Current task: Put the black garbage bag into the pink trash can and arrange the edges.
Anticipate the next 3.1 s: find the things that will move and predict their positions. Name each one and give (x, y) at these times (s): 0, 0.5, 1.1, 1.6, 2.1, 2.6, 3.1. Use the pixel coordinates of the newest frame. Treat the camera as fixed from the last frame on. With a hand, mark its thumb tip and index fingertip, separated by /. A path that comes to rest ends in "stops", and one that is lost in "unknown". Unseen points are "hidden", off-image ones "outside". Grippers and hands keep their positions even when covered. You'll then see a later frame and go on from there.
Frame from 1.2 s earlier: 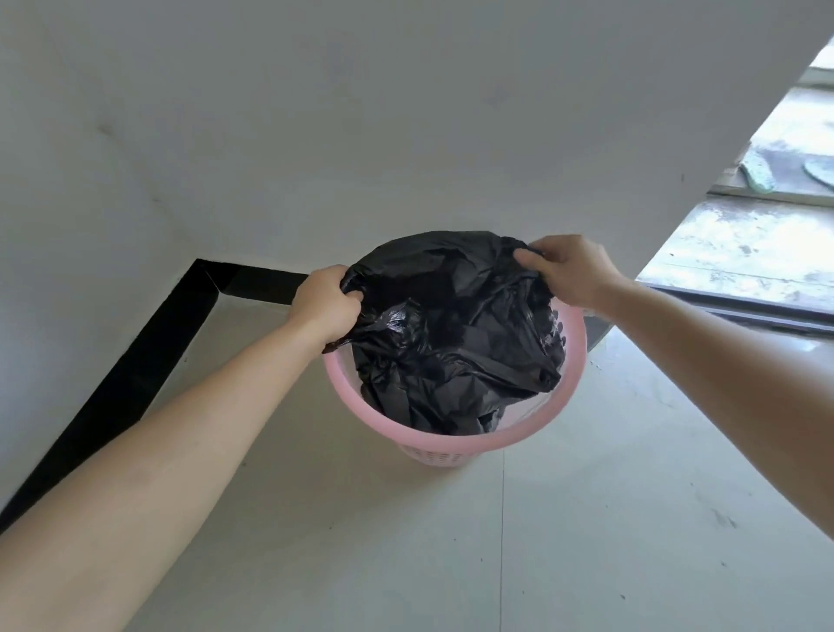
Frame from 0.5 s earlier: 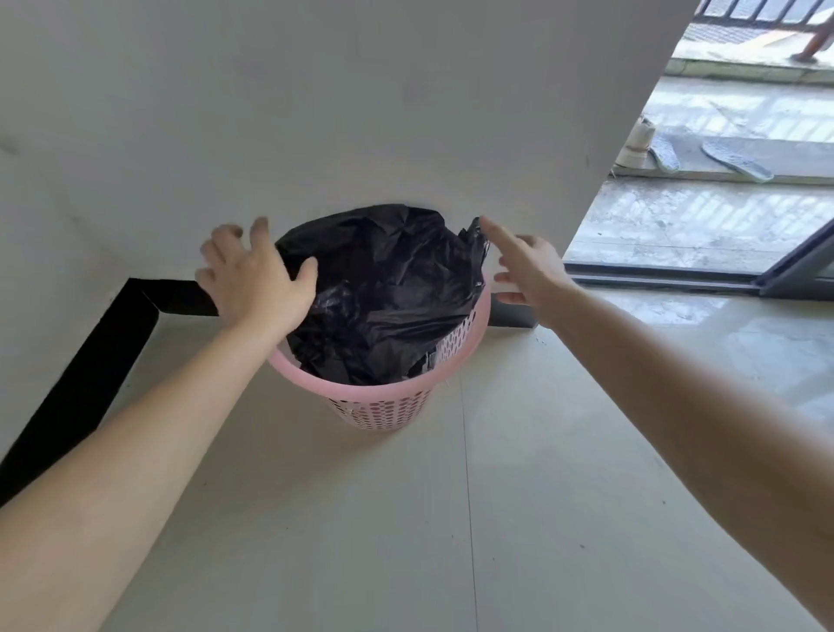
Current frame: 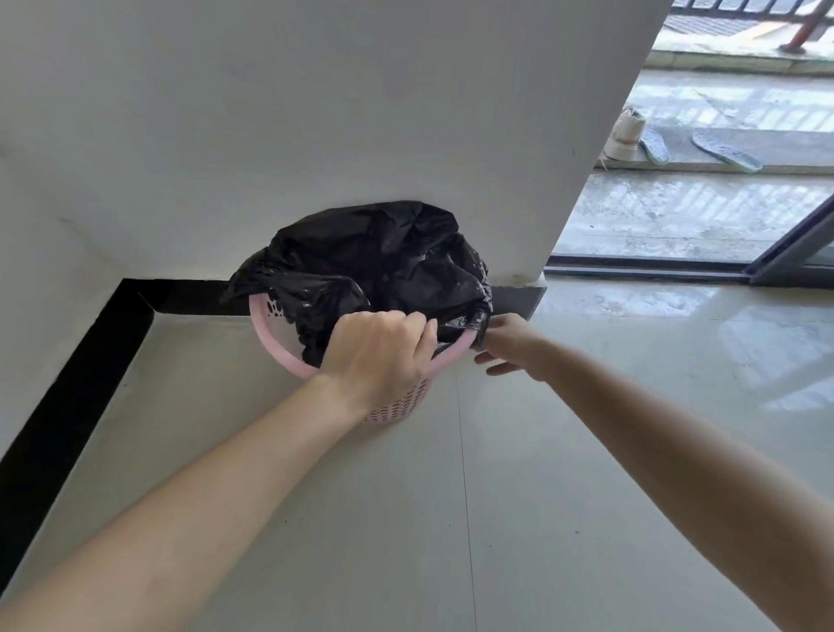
black garbage bag: (371, 271) (381, 276) (388, 270) (383, 289) (351, 305) (349, 307) (359, 304)
left hand: (427, 322)/(401, 347) (420, 323)/(390, 355) (444, 321)/(433, 308) (357, 353)/(359, 351) (363, 411)/(344, 419) (311, 375)/(303, 348) (256, 376)/(290, 378)
right hand: (469, 337)/(463, 343) (490, 259)/(476, 285) (528, 271)/(526, 285) (463, 358)/(461, 357) (434, 378)/(442, 378) (385, 381)/(383, 358) (349, 407)/(362, 420)

